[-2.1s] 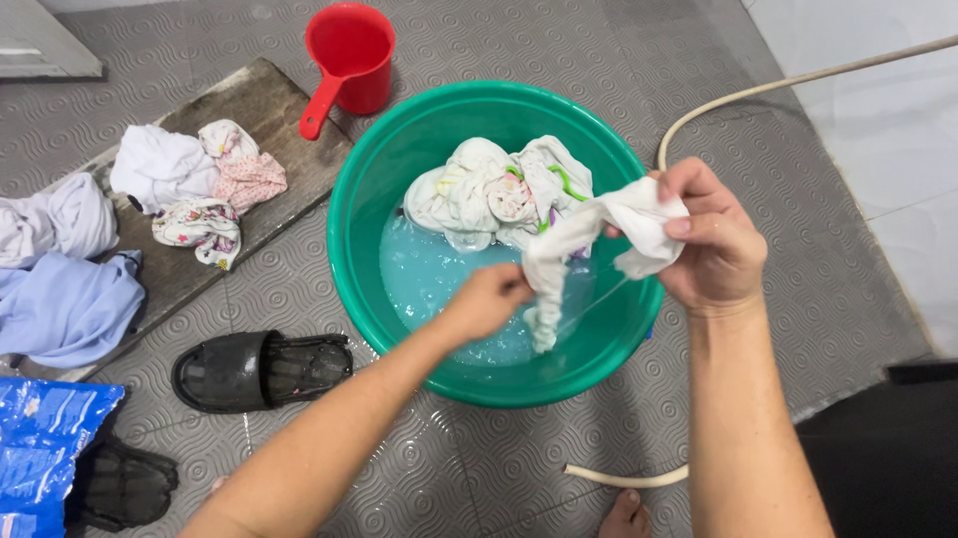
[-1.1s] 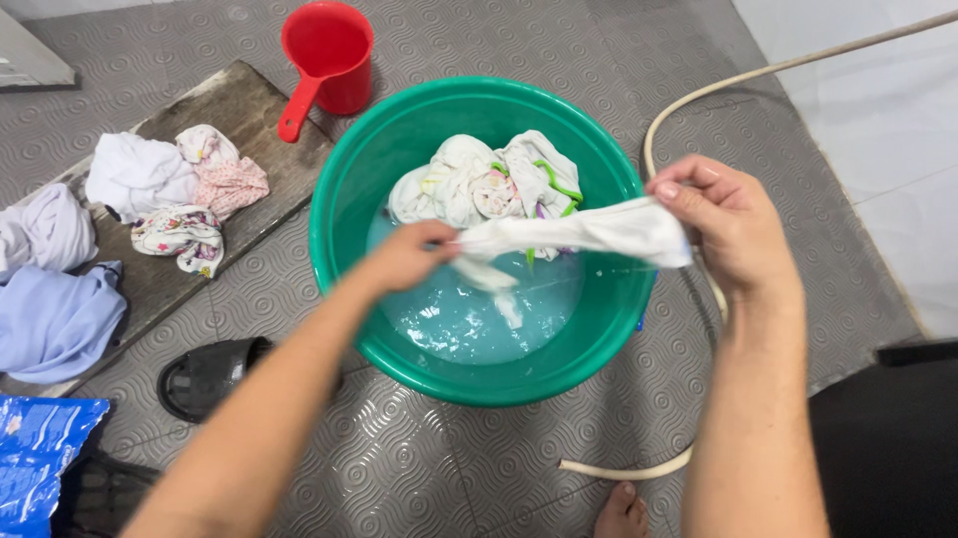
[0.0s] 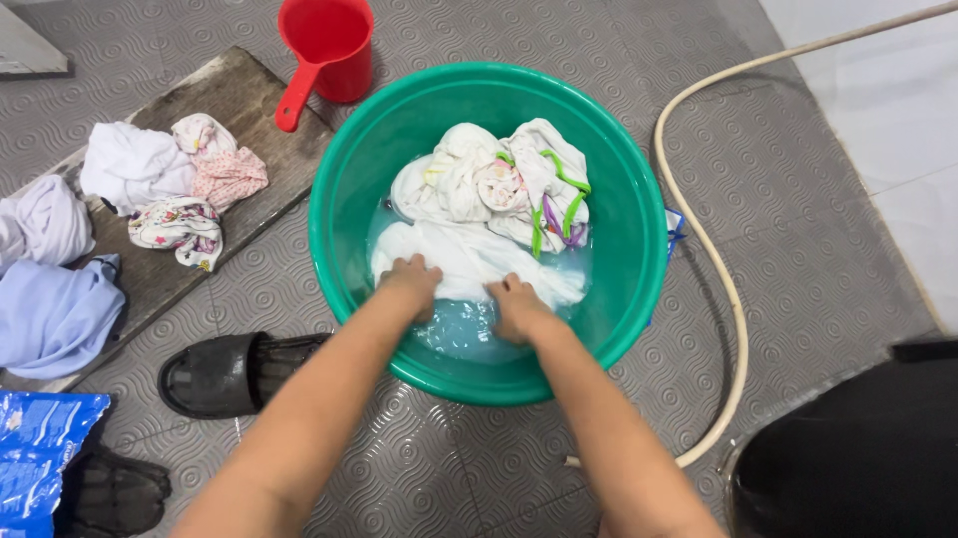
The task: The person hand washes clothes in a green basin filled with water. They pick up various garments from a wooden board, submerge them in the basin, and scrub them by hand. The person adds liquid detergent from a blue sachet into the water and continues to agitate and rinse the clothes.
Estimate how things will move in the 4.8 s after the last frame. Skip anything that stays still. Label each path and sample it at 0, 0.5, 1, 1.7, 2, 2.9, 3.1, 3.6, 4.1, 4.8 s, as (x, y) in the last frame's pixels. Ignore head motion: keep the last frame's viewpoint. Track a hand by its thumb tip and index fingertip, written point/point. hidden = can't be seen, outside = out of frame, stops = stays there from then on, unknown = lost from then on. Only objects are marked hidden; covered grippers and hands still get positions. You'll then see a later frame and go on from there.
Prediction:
white cloth: (472, 262) (484, 302) (473, 283) (482, 279) (472, 260) (526, 98) (492, 194) (474, 254) (478, 278) (479, 283)
left hand: (425, 312)/(436, 277) (442, 303)/(448, 282) (435, 257)/(396, 232) (453, 249)/(432, 249) (474, 248)/(440, 247) (509, 57)/(499, 68) (442, 158)/(414, 162) (479, 237)/(455, 237) (456, 258)/(431, 251) (477, 307)/(466, 271)
right hand: (491, 318)/(487, 283) (510, 313)/(517, 315) (521, 271)/(561, 258) (516, 248)/(533, 253) (484, 246)/(498, 251) (545, 54)/(546, 79) (545, 179)/(561, 209) (491, 236)/(491, 254) (502, 259)/(526, 255) (492, 273)/(487, 255)

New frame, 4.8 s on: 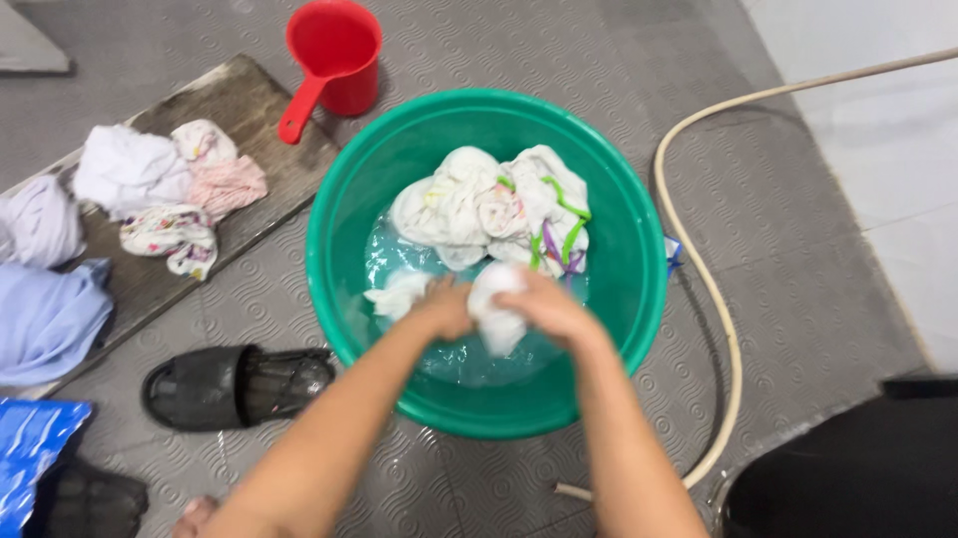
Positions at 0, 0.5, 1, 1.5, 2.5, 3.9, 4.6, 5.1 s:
white cloth: (486, 303) (503, 269) (479, 290) (469, 303) (456, 276) (238, 128) stops
pink and white patterned garment: (503, 211) (503, 211) (503, 211) (503, 211) (503, 211) (472, 303) (487, 280) (482, 288)
left hand: (482, 326)/(472, 288) (497, 259)/(506, 239) (473, 233)/(493, 242) (479, 258)/(502, 255) (463, 277)/(449, 232) (456, 285)/(469, 241) (423, 311)/(453, 272) (435, 300)/(448, 263)
right hand: (501, 294)/(495, 274) (510, 253)/(488, 248) (508, 242)/(464, 247) (503, 267)/(444, 287) (443, 303)/(458, 255) (478, 261)/(475, 259) (500, 303)/(503, 277) (487, 320)/(491, 306)

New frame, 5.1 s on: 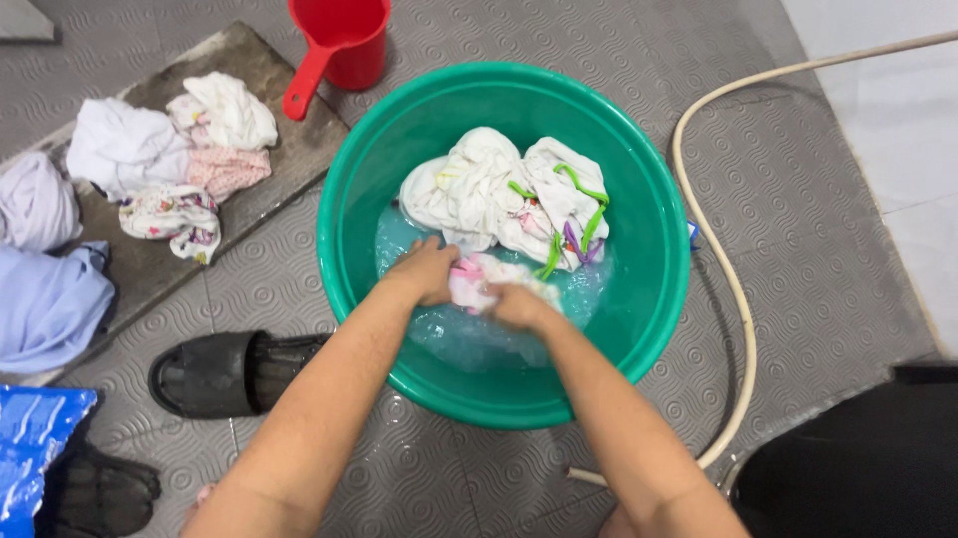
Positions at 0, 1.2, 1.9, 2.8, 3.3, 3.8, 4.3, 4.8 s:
pink and white patterned garment: (488, 282) (489, 301) (480, 275) (506, 200) (603, 122) (526, 151) (436, 137) (150, 129)
left hand: (439, 294)/(452, 256) (486, 263)/(473, 275) (446, 237)/(422, 207) (467, 188)/(466, 187) (664, 132)/(615, 119) (554, 138)/(550, 168) (456, 116)/(445, 139) (200, 202)/(163, 175)
right hand: (491, 313)/(495, 299) (493, 264)/(494, 286) (506, 256)/(539, 241) (555, 155)/(544, 160) (612, 108)/(569, 107) (532, 180)/(507, 178) (500, 191)/(493, 206) (583, 245)/(587, 240)

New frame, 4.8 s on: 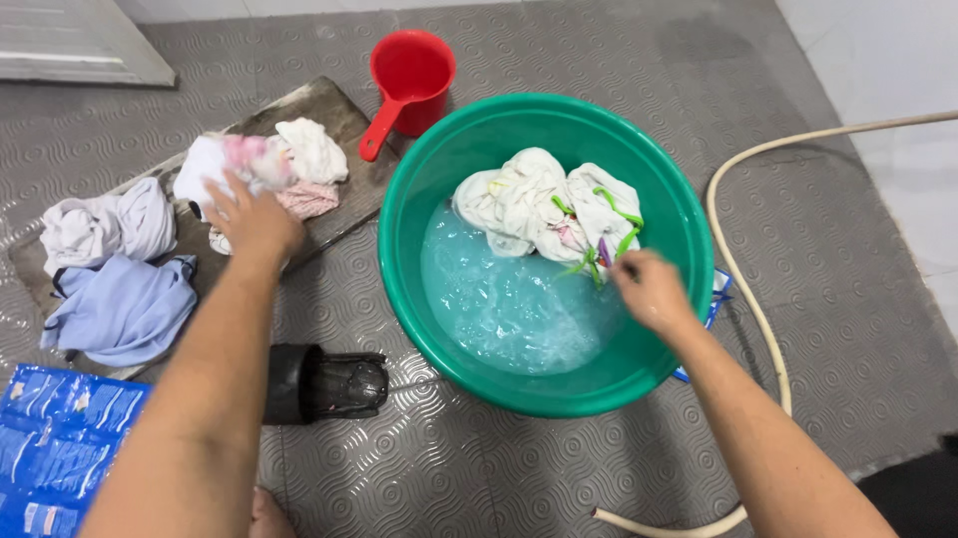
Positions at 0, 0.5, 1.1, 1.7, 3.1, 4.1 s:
pink and white patterned garment: (257, 157) (276, 149) stops
green plastic basin: (545, 254) (548, 247) (636, 285) (713, 317) (733, 298) (532, 277)
red plastic water scoop: (412, 78) (412, 66) (404, 67) (524, 269) (493, 365) hidden
left hand: (288, 217)/(263, 194) (398, 143)/(382, 126) (424, 133)/(407, 121) (482, 335)/(452, 298) (503, 160)/(478, 150) (380, 303)/(405, 303)
right hand: (615, 270)/(620, 266) (678, 291)/(713, 246) (764, 332)/(802, 290) (833, 376)/(880, 337) (921, 281)/outside (717, 249)/(738, 244)

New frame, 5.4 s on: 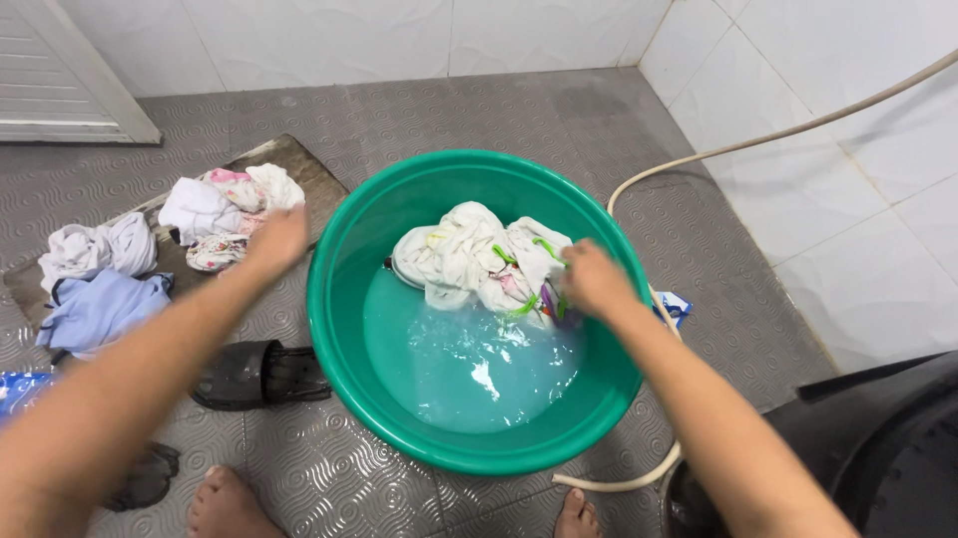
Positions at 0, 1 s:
left hand: (294, 207)/(289, 201) (456, 283)/(456, 224)
right hand: (562, 276)/(564, 253) (528, 227)/(524, 234)

